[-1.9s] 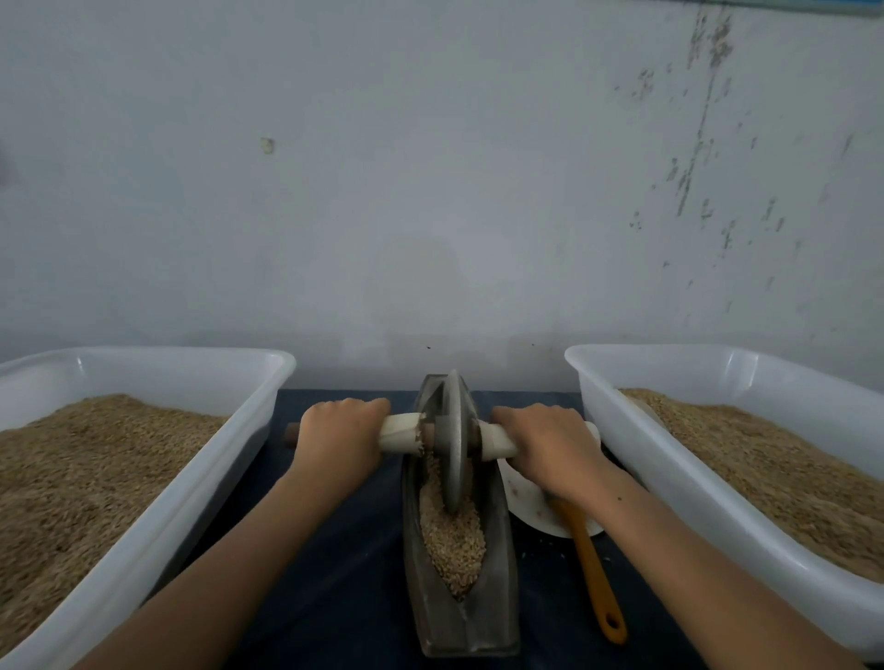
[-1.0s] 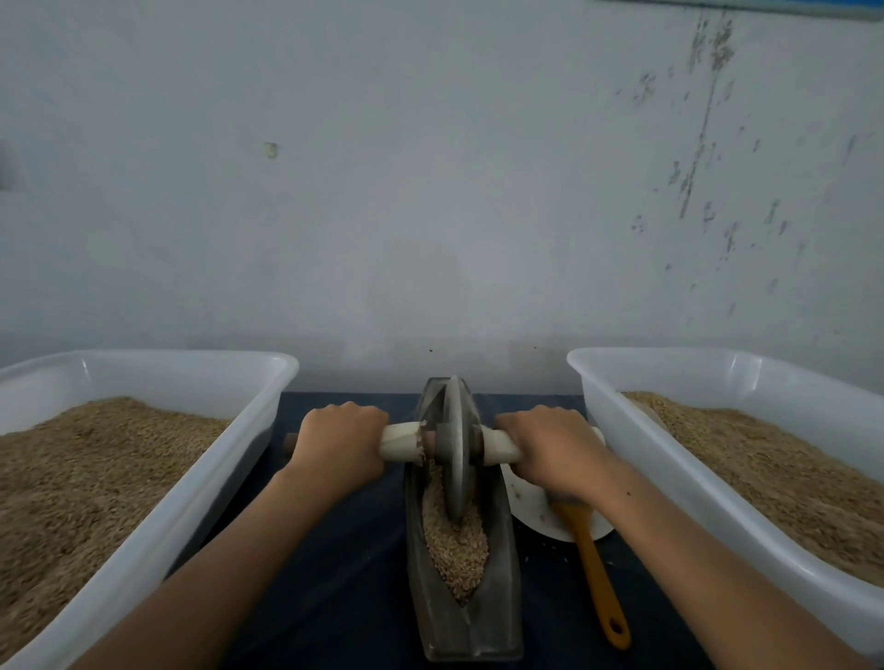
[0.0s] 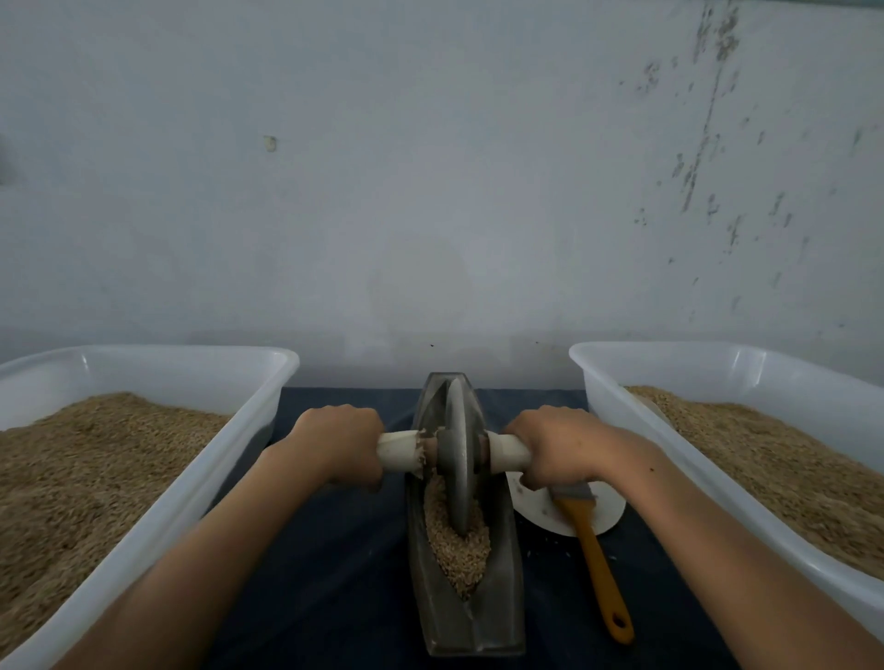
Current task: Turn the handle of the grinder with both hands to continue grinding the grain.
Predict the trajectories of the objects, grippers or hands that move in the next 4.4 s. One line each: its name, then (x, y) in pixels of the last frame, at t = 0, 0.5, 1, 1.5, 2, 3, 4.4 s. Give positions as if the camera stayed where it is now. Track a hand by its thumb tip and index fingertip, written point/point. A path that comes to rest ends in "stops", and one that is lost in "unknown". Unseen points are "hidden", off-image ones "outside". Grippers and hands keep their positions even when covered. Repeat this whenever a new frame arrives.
metal grinding wheel with white-wrapped handles: (457, 452) (458, 434) (459, 449) (456, 447) (460, 436) stops
left hand: (377, 472)/(375, 440) (389, 425)/(387, 408) (380, 467)/(378, 438) (381, 463)/(376, 435) (386, 429)/(384, 416) (384, 436)/(382, 418) (384, 426)/(385, 411)
right hand: (522, 480)/(504, 458) (506, 432)/(502, 430) (516, 463)/(505, 453) (517, 461)/(500, 449) (508, 441)/(500, 438) (512, 441)/(507, 438) (513, 431)/(504, 431)

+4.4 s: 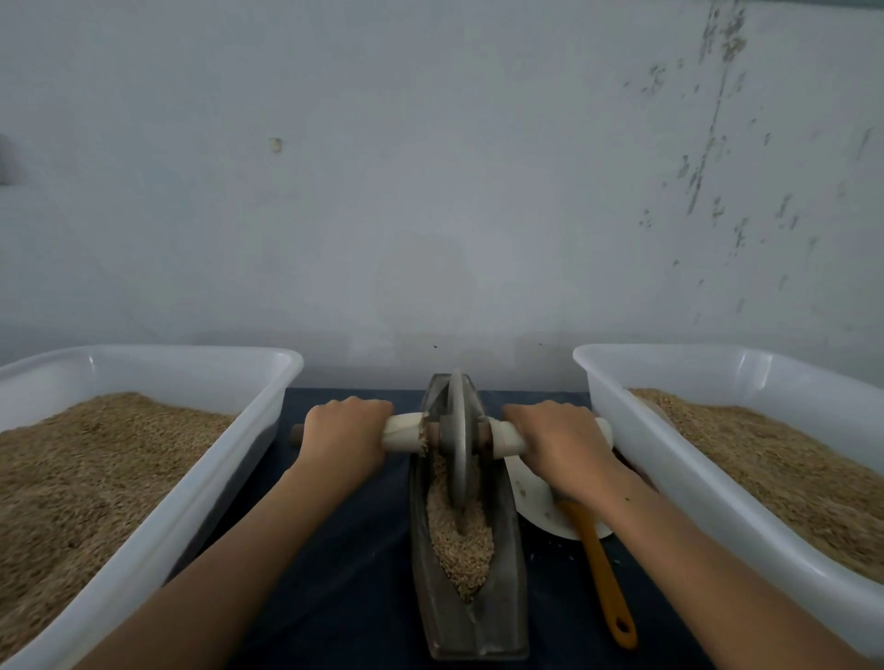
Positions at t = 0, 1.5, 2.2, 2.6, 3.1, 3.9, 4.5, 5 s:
metal grinding wheel with white-wrapped handles: (457, 435) (459, 443) (464, 454) (462, 437) (463, 448) (464, 442) (463, 458) (463, 445)
left hand: (387, 427)/(388, 412) (384, 448)/(382, 426) (378, 470)/(377, 437) (386, 430)/(384, 414) (380, 456)/(379, 429) (383, 441)/(381, 421) (375, 484)/(374, 448) (379, 441)/(378, 419)
right hand: (516, 433)/(507, 433) (523, 450)/(512, 444) (533, 482)/(513, 459) (520, 440)/(513, 438) (532, 472)/(517, 457) (536, 457)/(521, 450) (548, 489)/(526, 461) (537, 468)/(519, 452)

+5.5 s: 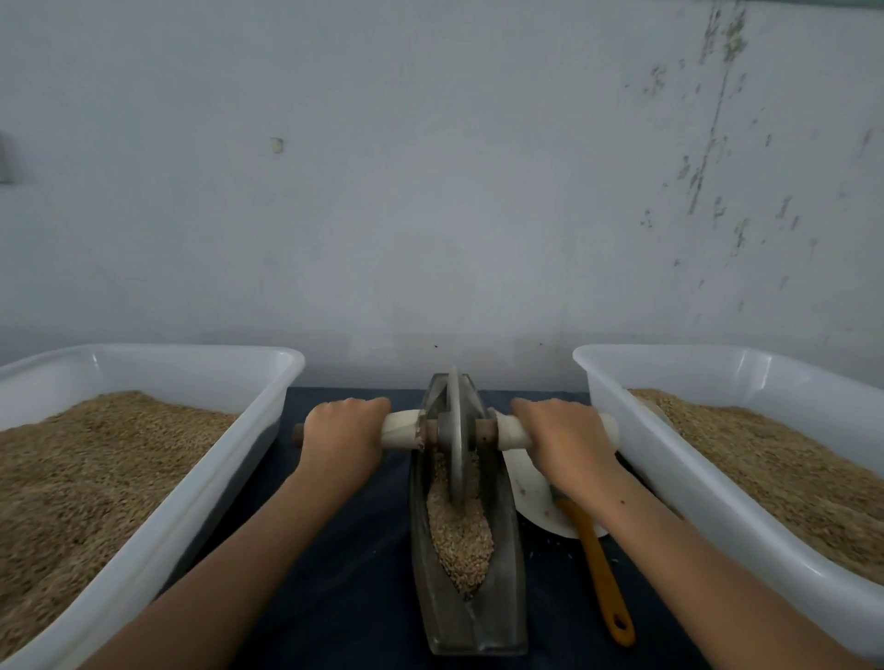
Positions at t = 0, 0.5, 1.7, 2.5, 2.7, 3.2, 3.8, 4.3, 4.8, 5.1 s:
metal grinding wheel with white-wrapped handles: (456, 431) (464, 455) (460, 441) (459, 444) (462, 458) (465, 440) (462, 434) (463, 448) (468, 452) (461, 444)
left hand: (384, 423)/(381, 413) (379, 470)/(377, 437) (382, 440)/(383, 420) (383, 448)/(384, 424) (379, 483)/(377, 446) (387, 433)/(387, 415) (393, 419)/(390, 406) (384, 456)/(383, 428) (386, 455)/(385, 427) (387, 449)/(387, 428)
right hand: (525, 430)/(519, 423) (548, 489)/(526, 463) (535, 454)/(520, 446) (534, 460)/(518, 446) (548, 489)/(523, 460) (533, 456)/(519, 447) (529, 438)/(520, 435) (539, 474)/(521, 452) (546, 485)/(528, 465) (533, 453)/(518, 443)

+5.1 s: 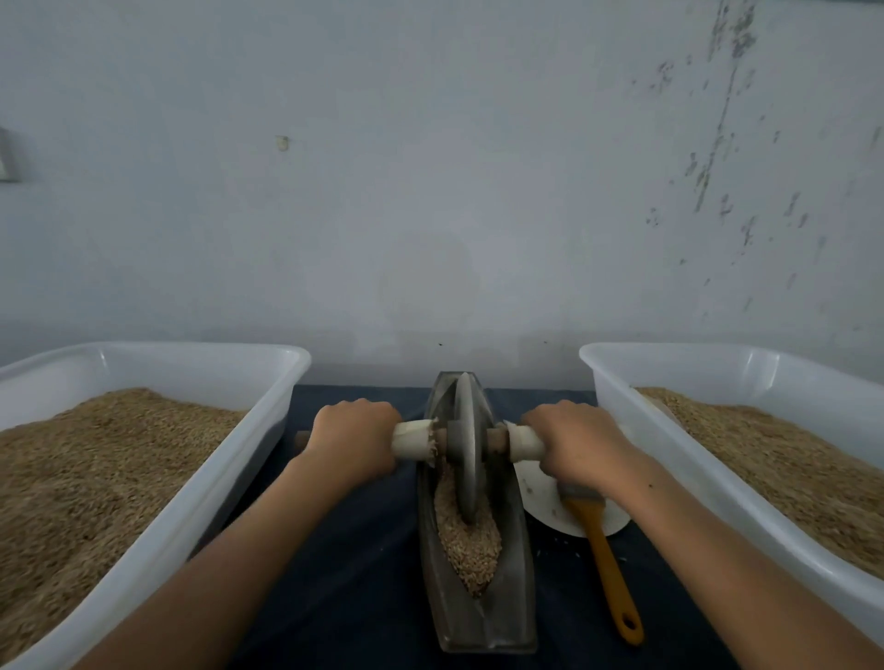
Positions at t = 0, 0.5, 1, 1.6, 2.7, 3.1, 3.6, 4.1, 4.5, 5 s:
left hand: (393, 446)/(393, 426) (388, 469)/(389, 438) (397, 422)/(395, 408) (393, 427)/(391, 413) (387, 474)/(385, 439) (391, 434)/(391, 418) (382, 489)/(378, 456) (385, 444)/(384, 422) (387, 455)/(384, 430) (382, 475)/(383, 442)
right hand: (539, 451)/(525, 441) (549, 468)/(531, 448) (535, 434)/(526, 432) (539, 439)/(528, 434) (553, 476)/(530, 452) (538, 442)/(527, 437) (560, 487)/(536, 459) (541, 448)/(526, 439) (549, 464)/(532, 450) (554, 482)/(535, 459)

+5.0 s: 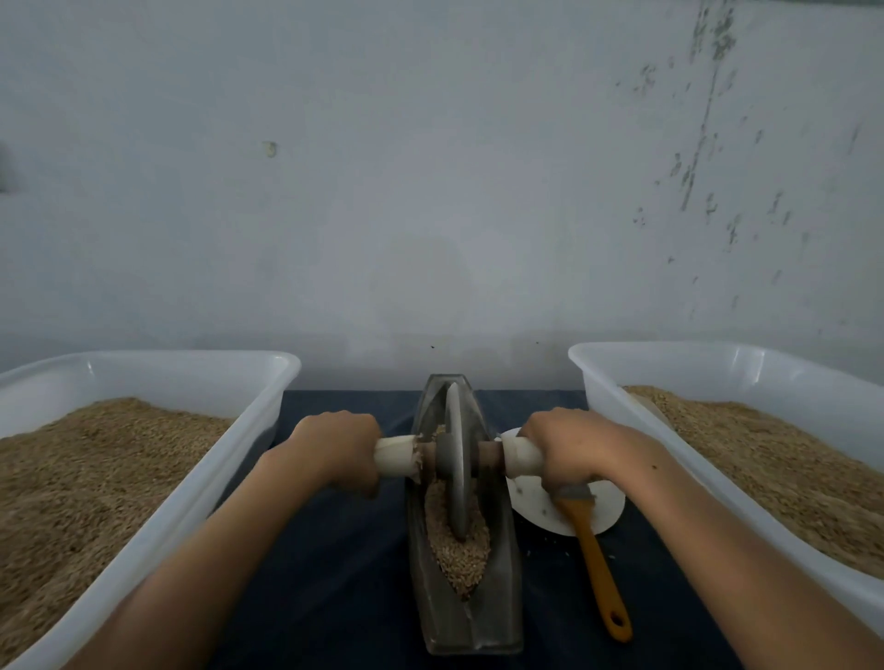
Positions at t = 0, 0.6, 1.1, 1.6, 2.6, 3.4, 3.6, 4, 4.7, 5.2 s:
metal grinding wheel with white-wrapped handles: (456, 457) (455, 437) (460, 439) (459, 453) (463, 460) (460, 459) (460, 433) (457, 459) (455, 453) (453, 434)
left hand: (373, 479)/(373, 447) (382, 438)/(382, 418) (379, 437)/(381, 420) (376, 462)/(377, 433) (376, 480)/(378, 444) (373, 484)/(372, 451) (383, 428)/(381, 412) (372, 486)/(371, 450) (372, 481)/(371, 450) (385, 427)/(380, 415)
right hand: (543, 483)/(525, 460) (528, 442)/(515, 435) (532, 446)/(519, 439) (547, 487)/(523, 460) (559, 494)/(532, 470) (557, 490)/(531, 470) (527, 436)/(516, 435) (549, 484)/(525, 460) (544, 476)/(525, 457) (526, 431)/(517, 430)

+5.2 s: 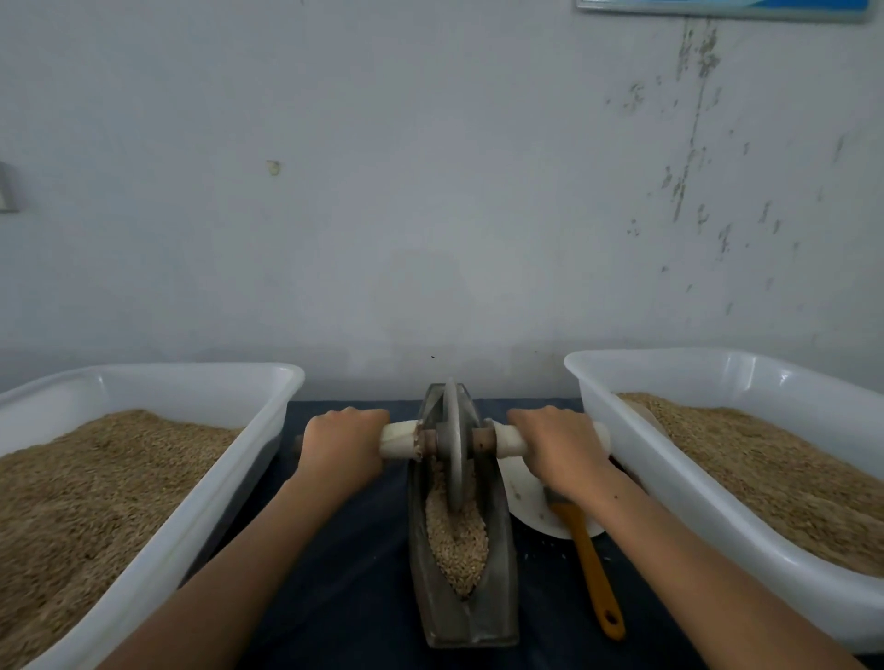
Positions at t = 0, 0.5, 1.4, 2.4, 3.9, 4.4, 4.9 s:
metal grinding wheel with white-wrapped handles: (453, 441) (457, 464) (460, 454) (459, 442) (456, 445) (459, 445) (461, 464)
left hand: (387, 434)/(382, 423) (375, 491)/(371, 464) (381, 467)/(378, 442) (386, 437)/(386, 422) (382, 448)/(382, 429) (385, 442)/(383, 427) (380, 486)/(376, 451)
right hand: (524, 437)/(515, 436) (553, 493)/(529, 474) (534, 471)/(519, 458) (526, 447)/(514, 445) (528, 454)/(516, 447) (528, 452)/(516, 447) (548, 494)/(524, 472)

